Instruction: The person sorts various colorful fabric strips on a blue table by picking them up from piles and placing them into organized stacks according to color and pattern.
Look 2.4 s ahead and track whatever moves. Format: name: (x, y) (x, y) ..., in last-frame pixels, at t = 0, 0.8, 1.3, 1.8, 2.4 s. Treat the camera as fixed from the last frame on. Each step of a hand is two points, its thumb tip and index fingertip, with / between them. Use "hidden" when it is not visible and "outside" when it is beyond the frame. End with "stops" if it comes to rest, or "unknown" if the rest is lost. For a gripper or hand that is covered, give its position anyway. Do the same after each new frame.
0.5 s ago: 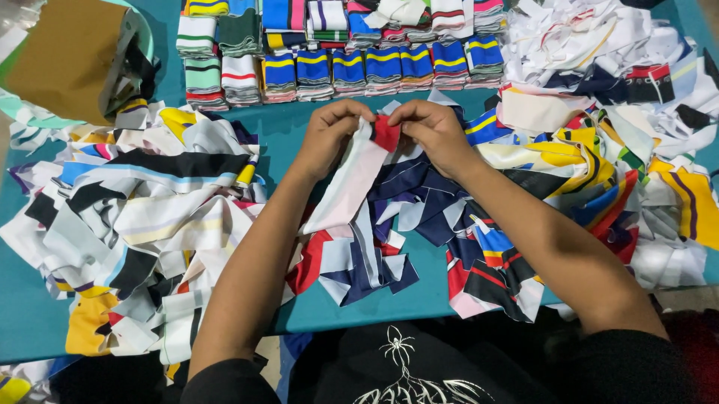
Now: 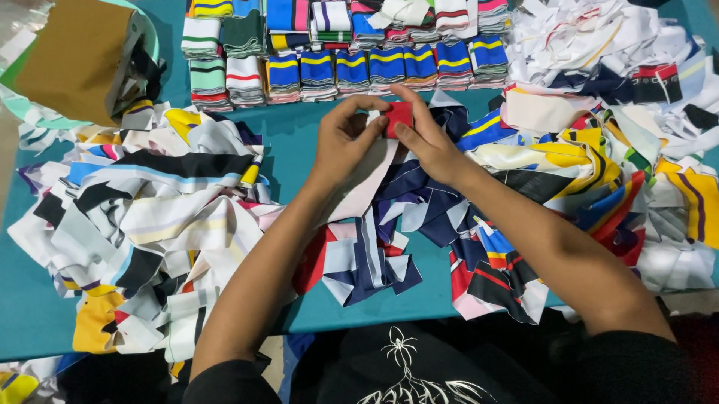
pale pink and white fabric strip with red end: (374, 165) (403, 147) (388, 150) (387, 149) (385, 155)
left hand: (389, 117)/(387, 103) (404, 145)/(404, 131) (386, 118)/(385, 117) (386, 116)/(388, 118) (368, 121)/(378, 113)
right hand: (396, 124)/(392, 84) (419, 96)/(415, 90) (398, 117)/(396, 111) stops

